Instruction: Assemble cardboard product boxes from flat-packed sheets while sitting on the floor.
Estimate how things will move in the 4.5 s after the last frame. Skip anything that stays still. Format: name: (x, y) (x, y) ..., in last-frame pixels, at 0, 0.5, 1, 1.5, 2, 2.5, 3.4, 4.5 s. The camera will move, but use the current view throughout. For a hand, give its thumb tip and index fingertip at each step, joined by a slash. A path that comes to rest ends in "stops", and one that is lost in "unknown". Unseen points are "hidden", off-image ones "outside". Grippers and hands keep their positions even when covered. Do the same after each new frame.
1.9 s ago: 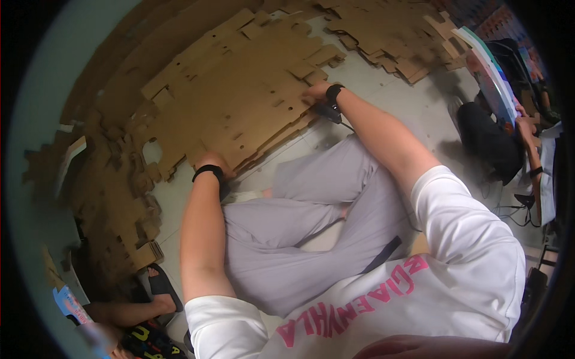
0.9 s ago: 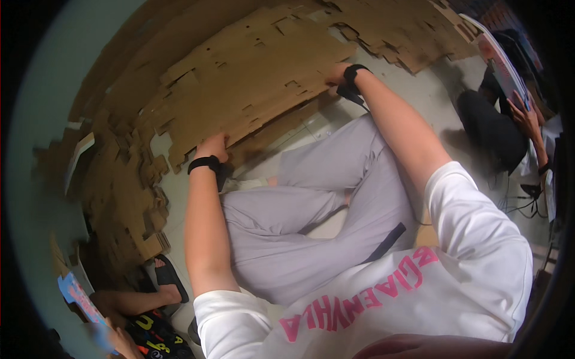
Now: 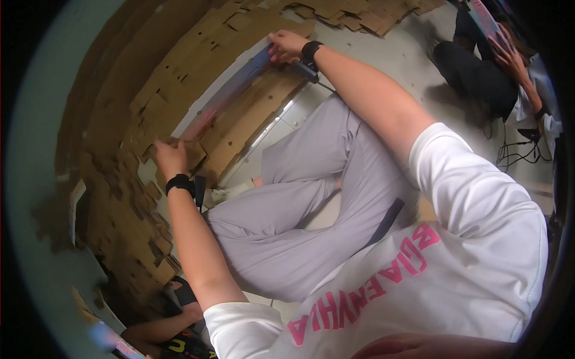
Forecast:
die-cut cardboard box sheet with printed side: (207, 76) (213, 76) (218, 82) (221, 86) (222, 87) (220, 86) (222, 94) (211, 89)
left hand: (177, 138)/(158, 140) (193, 140)/(184, 142) (199, 144)/(192, 146) (213, 155)/(207, 144) (207, 141)/(196, 142) (207, 143)/(192, 140) (202, 172)/(195, 175) (177, 145)/(162, 149)
right hand: (268, 34)/(269, 41) (271, 61)/(281, 68) (276, 61)/(287, 62) (289, 85)/(296, 74) (274, 77)/(290, 70) (271, 80)/(288, 71) (284, 60)/(289, 68) (284, 44)/(292, 38)

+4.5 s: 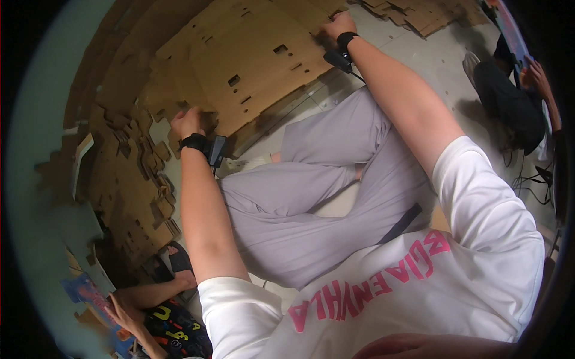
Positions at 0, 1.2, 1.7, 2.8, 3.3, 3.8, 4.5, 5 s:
die-cut cardboard box sheet with printed side: (241, 56) (250, 62) (249, 58) (251, 115) (301, 152) (320, 155) (329, 146) (354, 144)
left hand: (196, 108)/(179, 110) (215, 106)/(206, 86) (195, 98)/(191, 101) (164, 248)/(169, 235) (189, 288)/(186, 290) (192, 62)/(171, 43) (210, 88)/(214, 78) (189, 132)/(196, 110)
right hand: (324, 24)/(332, 20) (300, 46)/(287, 26) (303, 24)/(310, 13) (442, 80)/(425, 74) (442, 131)/(429, 127) (442, 133)/(432, 125) (441, 135)/(430, 130) (437, 137)/(432, 144)

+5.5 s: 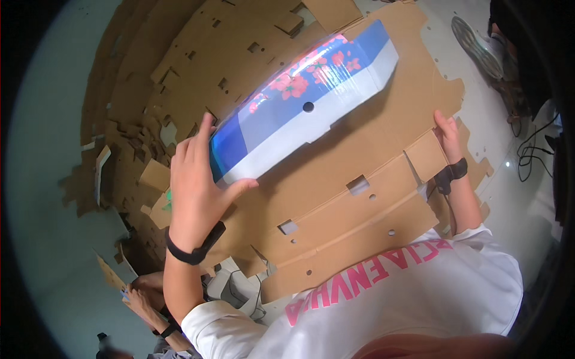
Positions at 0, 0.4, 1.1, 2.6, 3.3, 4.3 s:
die-cut cardboard box sheet with printed side: (305, 157) (310, 150) (294, 160) (287, 96) outside outside
left hand: (250, 179)/(215, 121) (236, 149)/(215, 127) (198, 215)/(164, 168) (187, 212)/(190, 210) (224, 98)/(231, 91) (248, 109)/(251, 105)
right hand: (439, 108)/(429, 105) (439, 110)/(429, 105) (441, 108)/(433, 105) (395, 202)/(387, 167) outside outside

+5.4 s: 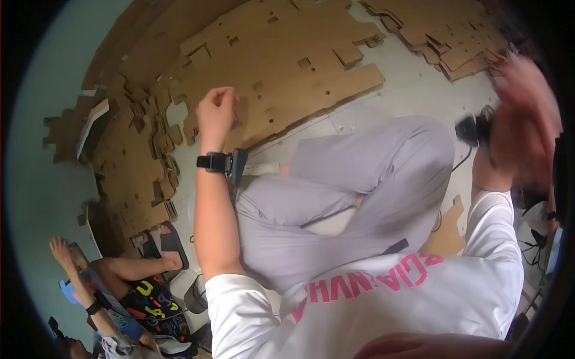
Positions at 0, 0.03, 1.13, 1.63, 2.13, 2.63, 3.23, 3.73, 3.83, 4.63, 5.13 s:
left hand: (230, 93)/(233, 94) (227, 91)/(230, 91) (191, 98)/(185, 99) (231, 138)/(218, 140) (226, 110)/(223, 114) (255, 134)/(253, 121) (244, 131)/(237, 124) (254, 139)/(245, 113) (254, 137)/(244, 112) (245, 124)/(244, 111) (229, 109)/(238, 96)

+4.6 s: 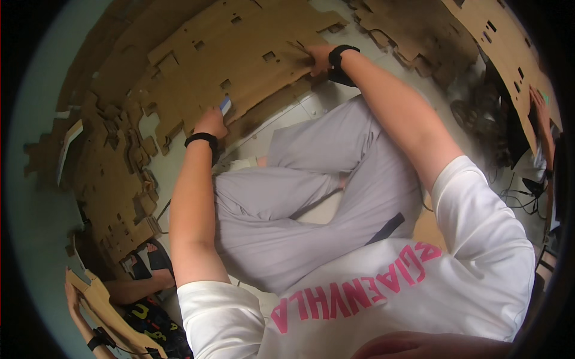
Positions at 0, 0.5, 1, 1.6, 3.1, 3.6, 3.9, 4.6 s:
die-cut cardboard box sheet with printed side: (234, 58) (233, 55) (235, 61) (238, 62) (244, 69) (242, 73) stops
left hand: (219, 125)/(216, 113) (200, 110)/(208, 97) (209, 128)/(218, 110) (225, 134)/(227, 115) (227, 137)/(240, 117) (229, 141)/(244, 119) (236, 144)/(241, 124) (234, 140)/(241, 124)
right hand: (315, 76)/(307, 56) (306, 55)/(303, 45) (320, 59)/(320, 49) (317, 68)/(315, 59) (309, 96)/(280, 81) (311, 96)/(281, 86) (308, 107)/(274, 95) (304, 108)/(273, 95)

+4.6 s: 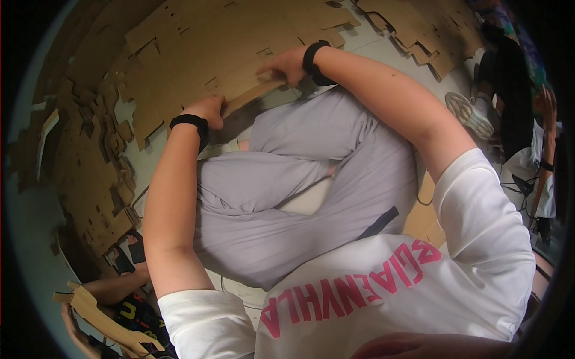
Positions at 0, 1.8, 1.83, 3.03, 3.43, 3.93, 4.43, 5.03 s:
die-cut cardboard box sheet with printed side: (225, 49) (218, 41) (218, 41) (216, 37) (214, 32) (231, 52) (226, 48) (222, 42)
left hand: (214, 121)/(222, 105) (180, 78)/(166, 79) (179, 77)/(165, 79) (169, 80)/(157, 72) (147, 72)/(143, 75) (158, 101)/(160, 109) (155, 110)/(158, 117) (169, 95)/(161, 98)
right hand: (291, 88)/(257, 73) (289, 21)/(293, 18) (289, 21)/(294, 17) (290, 22)/(285, 7) outside (307, 31)/(314, 30) (310, 26)/(319, 27) (307, 39)/(305, 23)

